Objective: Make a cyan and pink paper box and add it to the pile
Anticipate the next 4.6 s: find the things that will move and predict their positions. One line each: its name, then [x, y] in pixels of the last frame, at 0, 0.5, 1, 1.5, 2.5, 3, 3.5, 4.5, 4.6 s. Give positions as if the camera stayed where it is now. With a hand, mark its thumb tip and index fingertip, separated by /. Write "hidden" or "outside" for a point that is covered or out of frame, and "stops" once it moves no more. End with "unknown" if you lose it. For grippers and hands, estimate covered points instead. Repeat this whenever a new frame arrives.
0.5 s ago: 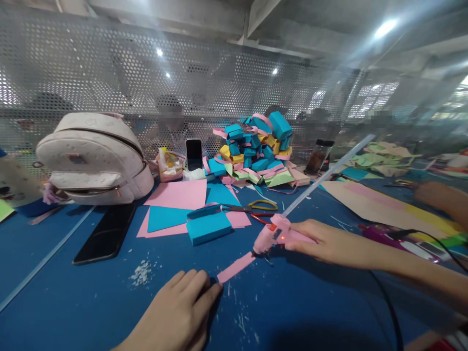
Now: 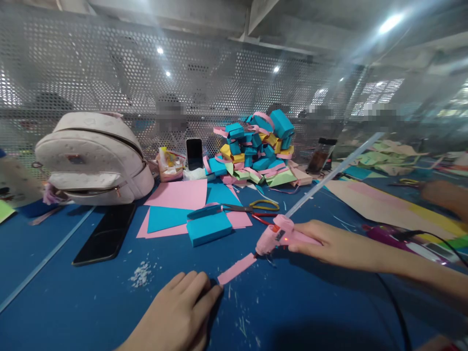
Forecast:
pink hot glue gun: [280, 234] [281, 233] [284, 236] [285, 232] [303, 190] [304, 194] stops
pink paper strip: [237, 268] [237, 268] [238, 268] [238, 268] [238, 269] [239, 268] [248, 264] stops
left hand: [200, 307]/[224, 288] [202, 307]/[227, 287] [202, 306]/[226, 287] [201, 306]/[225, 289] [201, 303]/[224, 288] [208, 294]/[224, 288] [228, 292]/[231, 284] [227, 271]/[230, 274] [228, 270]/[231, 274]

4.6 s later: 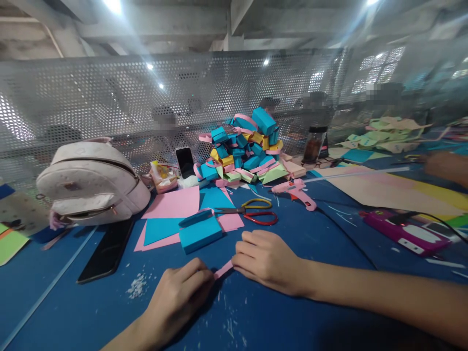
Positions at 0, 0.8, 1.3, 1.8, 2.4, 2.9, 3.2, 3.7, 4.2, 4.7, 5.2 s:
pink paper strip: [226, 268] [215, 224] [207, 249] [210, 247] [210, 239] [209, 226] [220, 232] [228, 234] [224, 237] [223, 238] [227, 241]
cyan paper box: [200, 232] [197, 233] [204, 247] [207, 247] [208, 242] [206, 219] [215, 225] [221, 227] [219, 230] [218, 231] [223, 233]
left hand: [209, 277]/[213, 280] [196, 229]/[201, 223] [206, 239]/[206, 241] [207, 237]/[208, 238] [207, 229]/[208, 232] [206, 220]/[211, 219] [213, 228]/[222, 224] [226, 238]/[225, 227] [214, 246]/[221, 230] [215, 245]/[217, 239] [229, 237]/[224, 238]
right hand: [237, 259]/[241, 263] [227, 220]/[228, 222] [215, 238]/[216, 240] [216, 234]/[220, 236] [212, 229]/[211, 227] [218, 213]/[214, 188] [230, 227]/[223, 206] [231, 231]/[224, 220] [230, 229]/[223, 219] [230, 231]/[223, 224] [228, 242]/[224, 227]

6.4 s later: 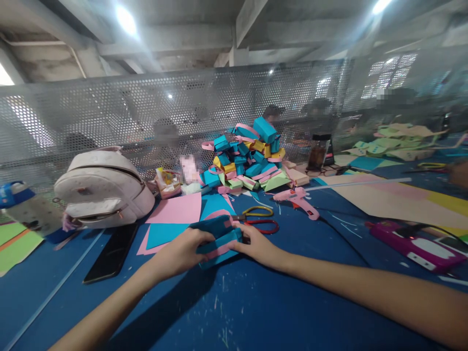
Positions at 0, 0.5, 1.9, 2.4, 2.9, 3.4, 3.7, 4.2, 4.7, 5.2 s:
pink paper strip: [221, 250] [222, 246] [218, 256] hidden hidden hidden hidden [222, 244] [223, 246] [222, 237]
cyan paper box: [220, 242] [219, 239] [217, 241] [216, 243] [215, 245] [215, 245] [218, 238] [218, 234] [221, 236] [222, 230]
left hand: [210, 254]/[216, 249] [214, 249]/[206, 256] [211, 253]/[225, 248] [223, 258]/[228, 257] [223, 259]/[230, 258] [224, 260]/[231, 262] [224, 251]/[227, 244] [215, 246]/[213, 248] [222, 248]/[225, 241] [211, 243]/[217, 238]
right hand: [226, 244]/[222, 229] [228, 236]/[222, 227] [226, 262]/[220, 244] [227, 270]/[218, 245] [228, 272]/[214, 239] [226, 272]/[216, 245] [225, 252]/[220, 239] [227, 238]/[224, 226] [227, 241]/[223, 222] [233, 224]/[230, 225]

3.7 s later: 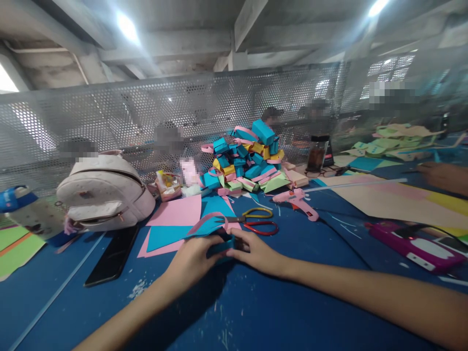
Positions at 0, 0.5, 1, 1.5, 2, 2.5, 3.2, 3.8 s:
pink paper strip: hidden [222, 246] [223, 248] [222, 239] [219, 241] [224, 240] [225, 237] [226, 235]
cyan paper box: [217, 240] [218, 236] [221, 238] [222, 231] stops
left hand: [224, 253]/[227, 246] [215, 248]/[212, 250] [222, 250]/[225, 243] [211, 245]/[217, 240] [210, 244]/[218, 239] [218, 248]/[226, 241] [219, 240]/[217, 250] [217, 240]/[215, 251]
right hand: [224, 253]/[220, 240] [227, 240]/[224, 228] [227, 243]/[222, 224] [233, 226]/[230, 226] [229, 234]/[228, 222] [227, 248]/[225, 222] [230, 235]/[228, 222] [234, 227]/[230, 219]

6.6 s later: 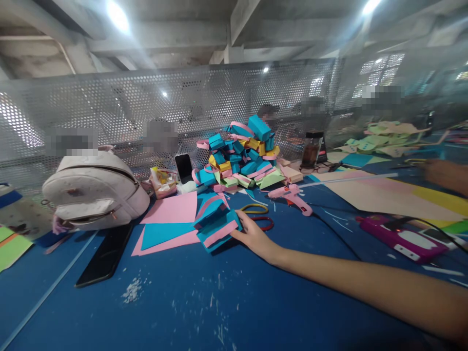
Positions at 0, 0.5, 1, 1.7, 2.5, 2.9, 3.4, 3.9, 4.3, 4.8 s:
pink paper strip: [220, 233] [219, 234] [220, 234] [223, 228] [224, 234] [220, 239] [222, 251] [226, 252] [226, 249] [224, 247]
cyan paper box: [218, 228] [217, 229] [217, 229] [219, 223] [218, 225] [217, 232] [219, 245] [221, 239] [218, 237] [217, 235]
right hand: [229, 229]/[226, 216] [228, 228]/[226, 217] [229, 227]/[225, 216] [230, 224]/[225, 215] [229, 225]/[225, 215] [227, 229]/[221, 218] [226, 241]/[220, 225] [226, 248]/[219, 222] [224, 246]/[216, 222] [225, 243]/[215, 221]

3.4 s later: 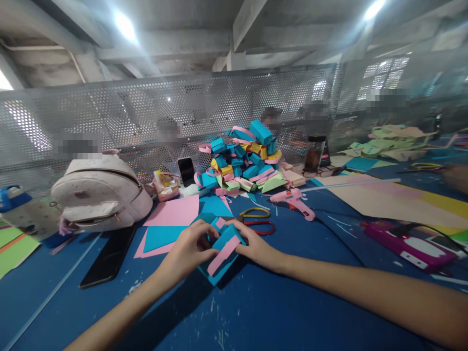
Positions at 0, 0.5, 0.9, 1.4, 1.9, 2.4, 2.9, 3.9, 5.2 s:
pink paper strip: [224, 254] [227, 255] [228, 253] [225, 251] [220, 252] [222, 253] [221, 255] [214, 250] [213, 253]
cyan paper box: [221, 249] [222, 243] [220, 240] [218, 238] [215, 239] [215, 238] [216, 240] [210, 235] [210, 238]
left hand: [215, 248]/[218, 240] [216, 258]/[222, 251] [219, 250]/[212, 260] [216, 247]/[215, 252] [206, 254]/[211, 252] [202, 255]/[205, 261] [214, 248]/[218, 247] [209, 243]/[212, 247] [214, 243]/[221, 249]
right hand: [228, 245]/[221, 229] [227, 251]/[220, 226] [225, 249]/[217, 226] [227, 247]/[217, 224] [225, 248]/[219, 232] [226, 248]/[218, 233] [226, 255]/[213, 234] [225, 251]/[216, 227] [225, 255]/[214, 233]

